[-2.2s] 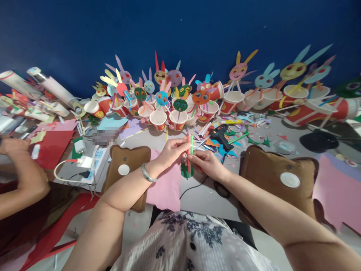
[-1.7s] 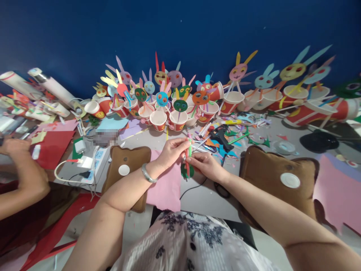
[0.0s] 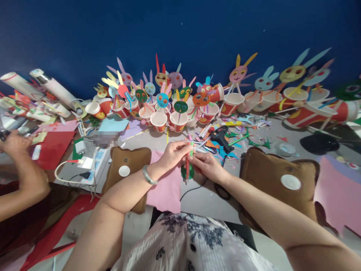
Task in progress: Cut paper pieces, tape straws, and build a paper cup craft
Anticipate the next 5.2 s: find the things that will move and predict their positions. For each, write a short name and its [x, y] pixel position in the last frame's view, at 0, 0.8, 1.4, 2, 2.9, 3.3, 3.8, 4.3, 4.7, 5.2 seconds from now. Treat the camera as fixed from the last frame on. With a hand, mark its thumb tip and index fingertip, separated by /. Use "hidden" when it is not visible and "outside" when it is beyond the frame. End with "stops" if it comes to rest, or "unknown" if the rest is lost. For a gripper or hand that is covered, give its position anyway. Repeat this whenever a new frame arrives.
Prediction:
left hand: [195, 145]/[194, 153] [195, 145]/[191, 153] [195, 146]/[191, 153] [195, 145]/[192, 152] [196, 147]/[192, 153] [196, 147]/[189, 156] [196, 147]/[190, 155] [196, 149]/[192, 154] [188, 139]/[187, 143] [187, 138]/[185, 140]
right hand: [187, 157]/[187, 166] [188, 157]/[187, 166] [188, 157]/[187, 166] [187, 158]/[188, 168] [187, 157]/[188, 166] [188, 157]/[189, 167] [189, 156]/[190, 167] [188, 157]/[191, 168] [213, 164]/[216, 167] [225, 190]/[230, 188]

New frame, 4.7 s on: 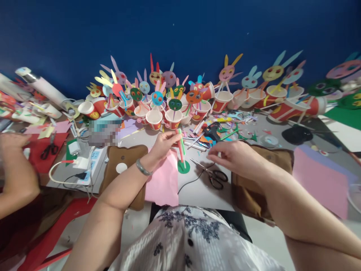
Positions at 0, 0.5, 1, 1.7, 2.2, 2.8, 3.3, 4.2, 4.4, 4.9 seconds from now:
black-handled scissors: [213, 175] [212, 177] [213, 175] [213, 186] [202, 179] [195, 173] [196, 173] [195, 171] stops
left hand: [184, 135]/[182, 139] [183, 133]/[180, 136] [182, 133]/[181, 135] [184, 135]/[182, 137] [187, 138]/[180, 143] [187, 138]/[179, 147] [185, 138]/[184, 143] [187, 138]/[184, 143] [188, 139]/[184, 144] [184, 136]/[183, 140]
right hand: [207, 157]/[210, 159] [219, 181]/[223, 179] [226, 178]/[225, 175] [219, 193]/[232, 191] [210, 183]/[221, 184] [199, 176]/[213, 177] [199, 174]/[211, 182] [197, 173]/[207, 181] [193, 171]/[202, 179] [199, 171]/[211, 180]

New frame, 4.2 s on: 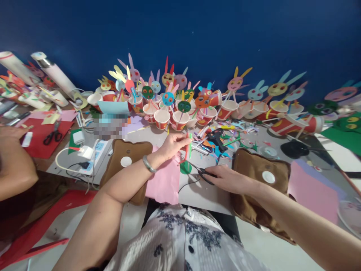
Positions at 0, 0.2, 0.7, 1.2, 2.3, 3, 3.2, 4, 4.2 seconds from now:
bundle of colored straws: [188, 148] [189, 146] [187, 143] [184, 139] [188, 150] [189, 151] [189, 150] [187, 144] [187, 145]
black-handled scissors: [200, 171] [198, 170] [200, 169] [226, 157] [246, 152] stops
left hand: [195, 139]/[191, 143] [196, 139]/[190, 144] [193, 136]/[189, 140] [188, 130]/[183, 136] [194, 139]/[193, 143] [198, 143]/[194, 147] [198, 144]/[194, 147] [192, 135]/[190, 140] [193, 135]/[191, 140]
right hand: [200, 174]/[208, 183] [195, 172]/[203, 181] [202, 172]/[212, 182] [227, 165]/[239, 169] [202, 148]/[201, 143] [193, 137]/[191, 142] [193, 138]/[191, 143] [186, 147]/[187, 155] [186, 147]/[188, 155]

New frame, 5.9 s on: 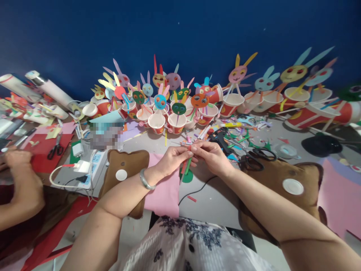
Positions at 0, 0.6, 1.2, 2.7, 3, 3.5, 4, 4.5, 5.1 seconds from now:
bundle of colored straws: [188, 161] [188, 164] [188, 162] [181, 152] [180, 150] [187, 149] [183, 149] stops
roll of clear tape: [287, 151] [287, 151] [287, 151] [204, 141] [196, 136] [197, 138] [201, 137] [203, 145] [199, 154]
left hand: [196, 151]/[198, 156] [199, 155]/[196, 160] [197, 153]/[195, 159] [185, 143]/[187, 148] [184, 141]/[186, 147] [192, 146]/[194, 151] [188, 145]/[193, 149] [183, 141]/[188, 148] [186, 145]/[191, 153]
right hand: [191, 147]/[192, 153] [191, 147]/[194, 153] [189, 143]/[191, 149] [214, 135]/[205, 138] [204, 133]/[199, 136] [204, 137]/[199, 140] [197, 147]/[193, 141] [196, 150]/[199, 148] [199, 159]/[198, 149]

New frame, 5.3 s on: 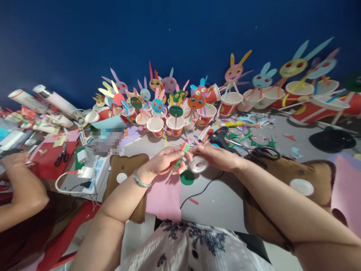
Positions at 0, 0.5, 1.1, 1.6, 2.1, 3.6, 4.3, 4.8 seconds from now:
bundle of colored straws: [180, 157] [183, 161] [181, 155] [182, 150] [185, 153] [187, 155] stops
roll of clear tape: [198, 164] [204, 172] [183, 163] hidden hidden hidden [201, 154] [200, 149]
left hand: [186, 151]/[191, 160] [189, 157]/[192, 167] [187, 150]/[190, 157] [186, 147]/[189, 152] [190, 153]/[190, 159] [194, 155]/[191, 162] [186, 148]/[187, 161] [188, 149]/[191, 161]
right hand: [197, 148]/[190, 158] [198, 167]/[194, 168] [190, 153]/[196, 157] [195, 150]/[200, 153] [191, 153]/[197, 156] [189, 150]/[193, 151] [190, 155]/[190, 146] [195, 154]/[190, 143]

